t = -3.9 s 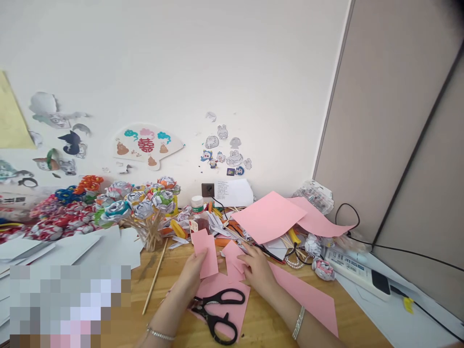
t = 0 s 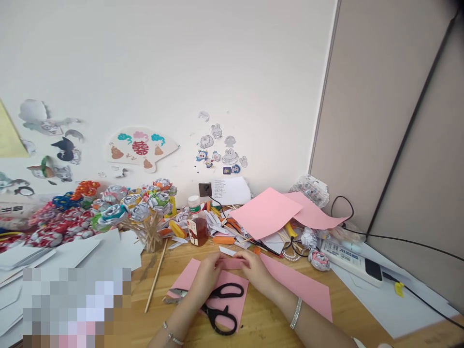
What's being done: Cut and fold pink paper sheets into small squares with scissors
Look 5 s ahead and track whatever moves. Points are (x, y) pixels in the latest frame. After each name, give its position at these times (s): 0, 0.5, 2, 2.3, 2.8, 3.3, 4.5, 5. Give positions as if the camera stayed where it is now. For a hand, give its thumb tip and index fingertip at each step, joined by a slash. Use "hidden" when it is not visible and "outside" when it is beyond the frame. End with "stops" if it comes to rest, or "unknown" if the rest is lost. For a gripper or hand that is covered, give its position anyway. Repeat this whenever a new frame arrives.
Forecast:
small pink paper rectangle: (231, 263) (187, 256) (182, 261) stops
black-handled scissors: (214, 304) (208, 305) (248, 257) (262, 253) stops
creased pink paper sheet: (216, 294) (216, 294) (217, 294) (212, 277) (231, 269) (235, 261) (242, 264) (242, 265)
left hand: (219, 264)/(228, 259) (166, 262)/(178, 251) (217, 277)/(211, 279) (214, 255)/(211, 260) (220, 248)/(221, 249) (230, 255)/(231, 254) (233, 256)/(231, 262) (233, 258)/(230, 264)
right hand: (243, 265)/(232, 255) (226, 307)/(219, 280) (252, 261)/(246, 257) (240, 258)/(228, 255) (238, 260)/(234, 249) (234, 265)/(242, 241) (242, 253)/(245, 244) (242, 253)/(245, 246)

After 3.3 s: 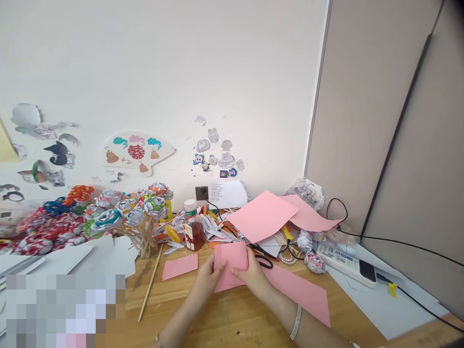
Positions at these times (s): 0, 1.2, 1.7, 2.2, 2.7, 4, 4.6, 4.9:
creased pink paper sheet: (231, 265) (237, 267) (237, 269) (234, 272) (233, 275) (224, 267) (221, 263) (218, 261)
left hand: (226, 259)/(227, 258) (229, 260)/(227, 266) (230, 262)/(226, 268) (227, 261)/(220, 270) (227, 261)/(221, 271) (219, 256)/(213, 265) (214, 253)/(211, 261) (211, 252)/(210, 259)
right hand: (231, 270)/(239, 244) (239, 257)/(242, 248) (239, 257)/(242, 249) (243, 252)/(241, 253) (245, 248)/(245, 259) (240, 257)/(237, 256) (239, 261)/(236, 256) (238, 264)/(235, 259)

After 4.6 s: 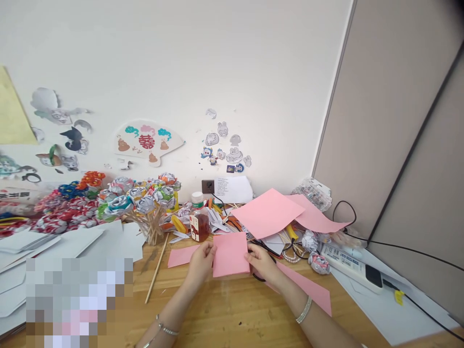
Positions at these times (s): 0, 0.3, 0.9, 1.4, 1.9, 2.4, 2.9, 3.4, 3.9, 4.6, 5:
creased pink paper sheet: (231, 254) (229, 252) (228, 250) (229, 249) (230, 249) (227, 256) (228, 260) (240, 274) (234, 262) (231, 269) (230, 271)
left hand: (219, 245)/(216, 252) (216, 244)/(214, 251) (215, 242)/(213, 250) (217, 242)/(215, 248) (217, 240)/(219, 248) (214, 237)/(228, 244) (223, 250)/(228, 236) (245, 302)/(232, 243) (239, 273)/(222, 236) (221, 245)/(219, 254) (220, 244)/(216, 255)
right hand: (243, 255)/(240, 250) (241, 257)/(239, 253) (243, 257)/(240, 247) (245, 256)/(242, 247) (244, 255)/(242, 248) (240, 262)/(237, 253) (239, 272)/(232, 251) unknown

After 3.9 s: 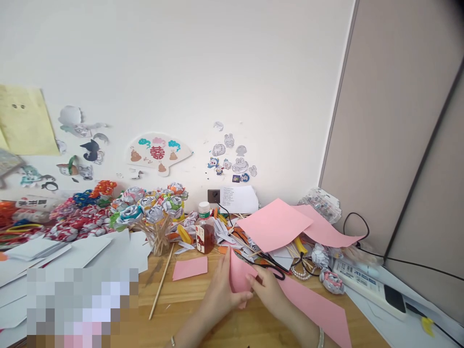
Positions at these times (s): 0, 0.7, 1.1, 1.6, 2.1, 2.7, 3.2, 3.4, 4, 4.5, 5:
creased pink paper sheet: (241, 276) (238, 284) (238, 286) (243, 274) (244, 271) (245, 270) (244, 271) (244, 275) (241, 286) (233, 275) (238, 266)
left hand: (246, 288)/(228, 248) (228, 257)/(226, 267) (227, 256)/(223, 268) (233, 259)/(228, 270) (234, 260)/(230, 270) (235, 261)/(230, 269) (233, 260)/(227, 271) (232, 260)/(224, 274) (229, 257)/(223, 275) (218, 250)/(216, 266) (241, 270)/(230, 250)
right hand: (246, 274)/(242, 270) (248, 273)/(241, 264) (248, 274)/(241, 266) (253, 265)/(247, 258) (254, 263)/(249, 257) (255, 263)/(250, 256) (257, 260)/(250, 256) (254, 261)/(248, 260) (250, 267)/(246, 271) (248, 268)/(251, 281) (246, 273)/(248, 283)

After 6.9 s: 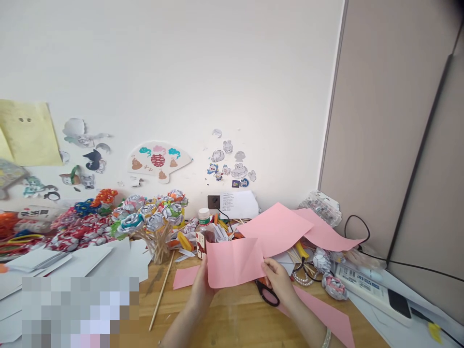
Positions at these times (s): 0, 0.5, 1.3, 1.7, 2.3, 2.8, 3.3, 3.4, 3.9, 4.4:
black-handled scissors: (265, 289) (265, 289) (265, 289) (259, 279) (257, 279) (255, 269) (269, 255) (271, 253) (275, 255) (283, 251)
creased pink paper sheet: (235, 262) (237, 285) (228, 291) (221, 272) (216, 268) (212, 264) (224, 283) (231, 290) (239, 289) (246, 277)
right hand: (261, 261)/(260, 268) (258, 264)/(256, 268) (261, 270)/(258, 271) (266, 291)/(264, 287) (264, 288)/(257, 274) (261, 282)/(253, 263) (260, 262)/(261, 251) (261, 262)/(263, 251) (265, 260)/(268, 248) (271, 254)/(273, 243)

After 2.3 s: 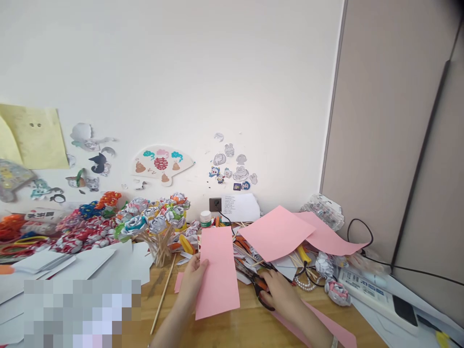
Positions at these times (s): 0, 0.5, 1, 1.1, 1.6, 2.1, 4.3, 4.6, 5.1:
black-handled scissors: (259, 283) (258, 272) (274, 258) (276, 256) (280, 259) (288, 254) (288, 238) stops
creased pink paper sheet: (218, 272) (213, 267) (226, 287) (233, 294) (241, 293) (248, 281) (249, 231) stops
left hand: (211, 259)/(207, 256) (206, 254)/(203, 253) (224, 265)/(222, 265) (231, 274)/(230, 274) (231, 281)/(232, 276) (237, 278)/(236, 286) (228, 232)/(232, 224) stops
right hand: (266, 293)/(259, 279) (263, 287)/(255, 267) (262, 266)/(263, 255) (263, 265)/(265, 254) (267, 264)/(270, 252) (273, 258)/(275, 247) (263, 282)/(248, 273) (265, 286)/(249, 276) (262, 284)/(248, 280)

